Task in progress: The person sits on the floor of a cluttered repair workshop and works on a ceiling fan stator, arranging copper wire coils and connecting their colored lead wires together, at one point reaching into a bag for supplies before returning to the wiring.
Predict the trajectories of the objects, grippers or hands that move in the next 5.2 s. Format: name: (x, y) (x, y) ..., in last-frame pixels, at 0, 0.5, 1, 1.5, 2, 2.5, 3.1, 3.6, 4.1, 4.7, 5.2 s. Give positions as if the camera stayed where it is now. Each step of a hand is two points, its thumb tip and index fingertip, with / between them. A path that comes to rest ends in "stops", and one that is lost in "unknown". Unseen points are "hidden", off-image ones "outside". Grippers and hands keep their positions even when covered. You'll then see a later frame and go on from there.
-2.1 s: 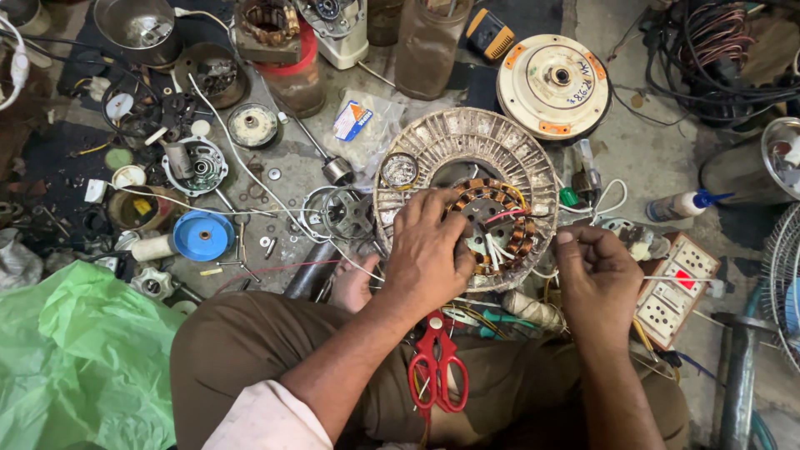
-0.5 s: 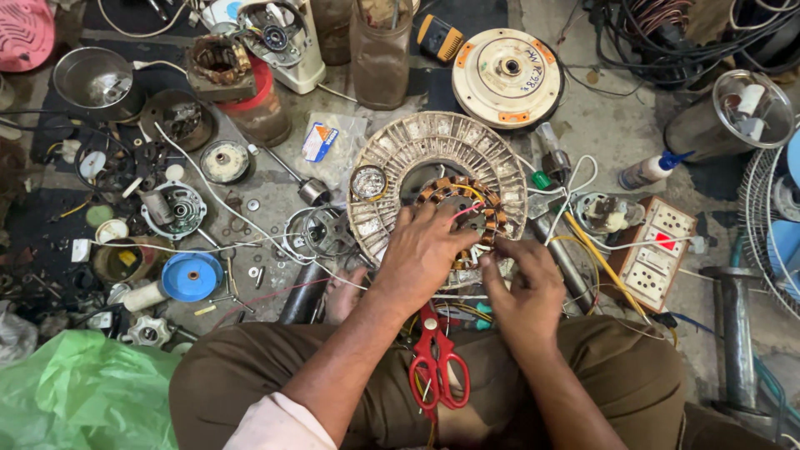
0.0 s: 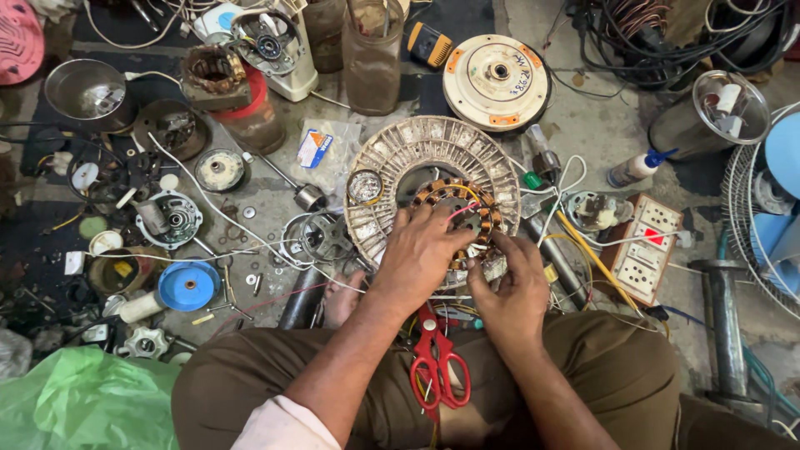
ceiling fan stator with copper coils and colored leads: (454, 224) (456, 224) (454, 225) (456, 223) (453, 227) (438, 223) stops
left hand: (452, 247)/(470, 236) (450, 249)/(462, 241) (448, 249)/(460, 242) (444, 225)/(449, 194) (459, 222)/(456, 206) (442, 219)/(436, 202) (452, 268)/(468, 247) (438, 271)/(446, 257) (436, 268)/(435, 263) (402, 221)/(399, 212) (407, 225)/(404, 209)
right hand: (472, 262)/(495, 234) (471, 264)/(492, 236) (470, 264)/(481, 246) (469, 261)/(480, 242) (508, 283)/(518, 266) (520, 275)/(520, 271) (498, 273)/(500, 269) (477, 284)/(477, 280) (474, 287)/(473, 278) (489, 274)/(495, 274) (477, 271)/(481, 267)

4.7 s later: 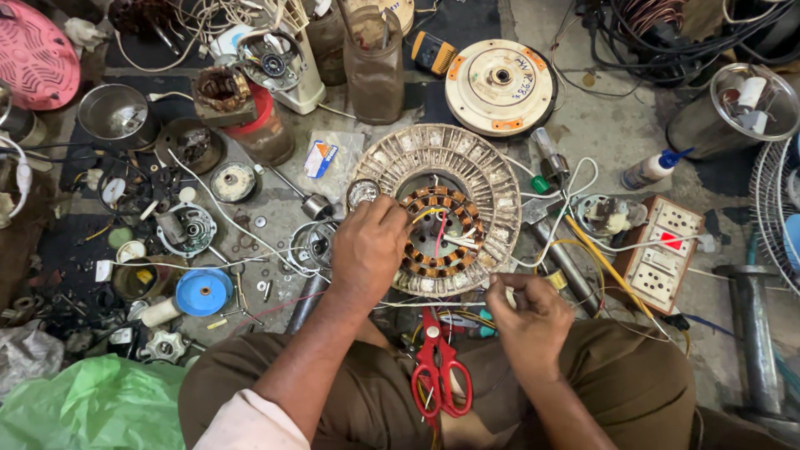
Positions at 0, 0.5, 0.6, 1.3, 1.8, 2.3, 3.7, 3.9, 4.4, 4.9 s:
left hand: (406, 228)/(402, 219) (411, 232)/(408, 216) (412, 232)/(408, 216) (454, 278)/(460, 271) (457, 274)/(462, 263) (449, 266)/(447, 266) (440, 250)/(432, 246) (440, 248)/(432, 246) (440, 247)/(433, 245) (447, 267)/(451, 243)
right hand: (496, 281)/(503, 280) (483, 278)/(488, 273) (484, 278)/(491, 273) (504, 287)/(506, 283) (496, 288)/(500, 279) (494, 286)/(499, 280) (494, 266)/(495, 266) (494, 270)/(497, 269) (495, 263)/(503, 258) (552, 309)/(558, 307)

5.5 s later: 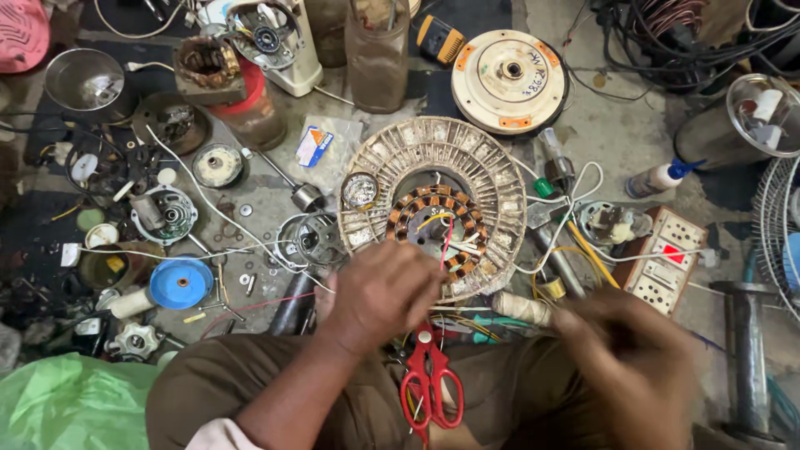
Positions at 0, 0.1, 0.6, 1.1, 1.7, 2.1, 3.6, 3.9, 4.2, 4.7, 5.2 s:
left hand: (438, 275)/(439, 258) (454, 290)/(465, 260) (452, 292)/(463, 274) (426, 257)/(432, 241) (427, 253)/(435, 240) (448, 292)/(467, 270) (434, 270)/(432, 254) (440, 270)/(439, 252) (442, 271)/(442, 252) (443, 272)/(444, 253) (445, 268)/(438, 258)
right hand: (569, 312)/(574, 307) (534, 298)/(538, 292) (489, 304)/(495, 300) (494, 284)/(502, 283) (494, 280)/(498, 276) (494, 299)/(497, 299) (476, 275)/(482, 263) (484, 270)/(488, 264) (486, 266)/(491, 261) stops

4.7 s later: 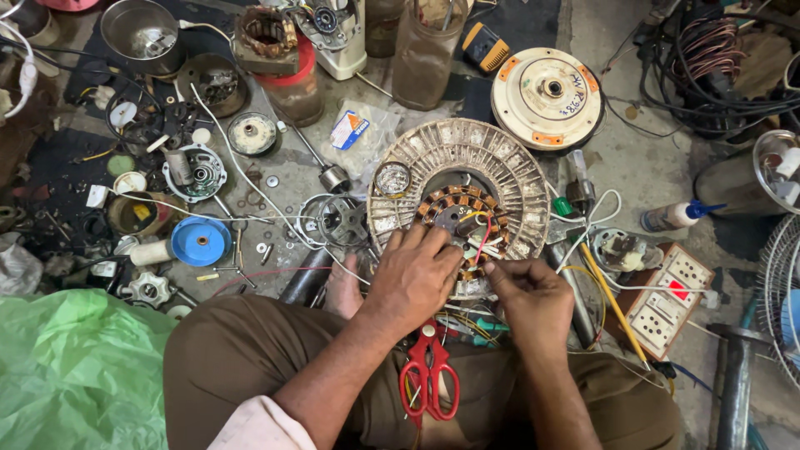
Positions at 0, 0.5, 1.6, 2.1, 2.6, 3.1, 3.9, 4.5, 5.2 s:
ceiling fan stator with copper coils and colored leads: (462, 233) (460, 233) (448, 249) (454, 236) stops
left hand: (453, 272)/(456, 254) (456, 268)/(451, 258) (477, 237)/(483, 237) (487, 215)/(493, 203) (419, 223)/(418, 213) (463, 275)/(472, 251) (459, 260)/(473, 261) (455, 284)/(462, 262) (460, 284)/(467, 267)
right hand: (491, 268)/(498, 267) (492, 270)/(497, 266) (476, 289)/(496, 288) (496, 275)/(502, 239) (490, 292)/(503, 297) (513, 279)/(504, 285) (474, 296)/(481, 289) (494, 287)/(496, 289) (491, 294)/(492, 295)

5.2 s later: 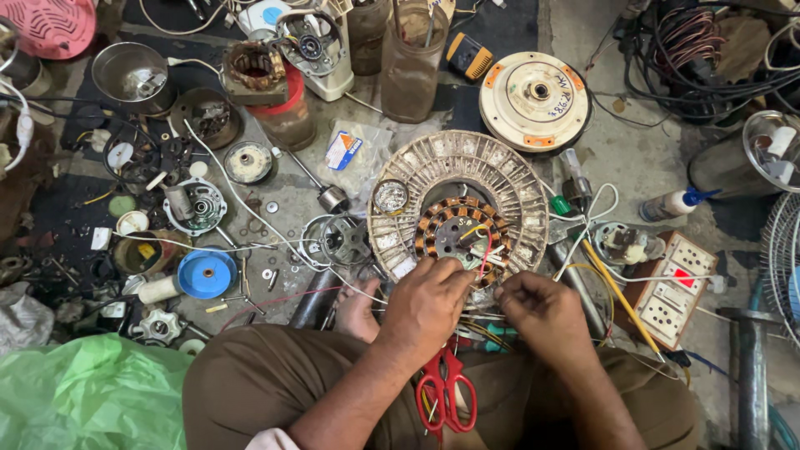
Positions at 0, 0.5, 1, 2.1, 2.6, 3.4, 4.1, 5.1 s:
left hand: (467, 292)/(472, 274) (466, 296)/(475, 277) (465, 297)/(474, 278) (481, 277)/(485, 274) (472, 315)/(495, 283) (461, 304)/(473, 281) stops
right hand: (499, 298)/(500, 298) (504, 293)/(506, 297) (509, 288)/(510, 290) (497, 310)/(501, 300) (521, 303)/(522, 304) (514, 300)/(518, 297) (511, 285)/(517, 280) (509, 282)/(518, 275)

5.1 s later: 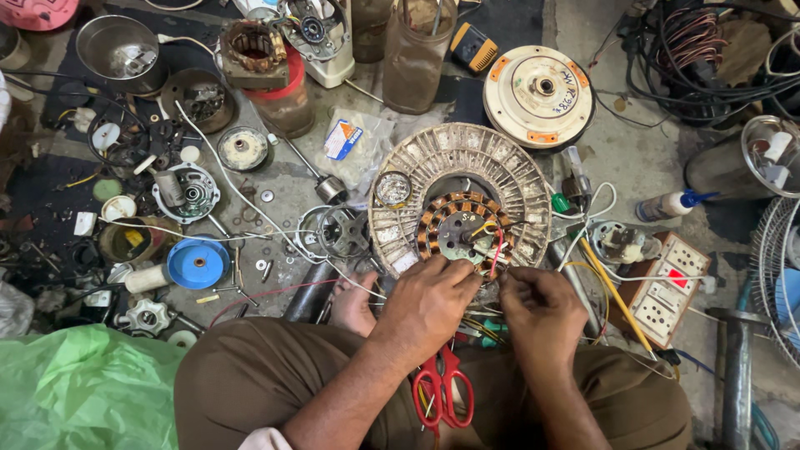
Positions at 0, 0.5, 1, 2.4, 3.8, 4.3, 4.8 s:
right hand: (506, 278)/(515, 271) (505, 279)/(510, 275) (507, 276)/(513, 272) (500, 315)/(506, 311) (502, 279)/(509, 276) stops

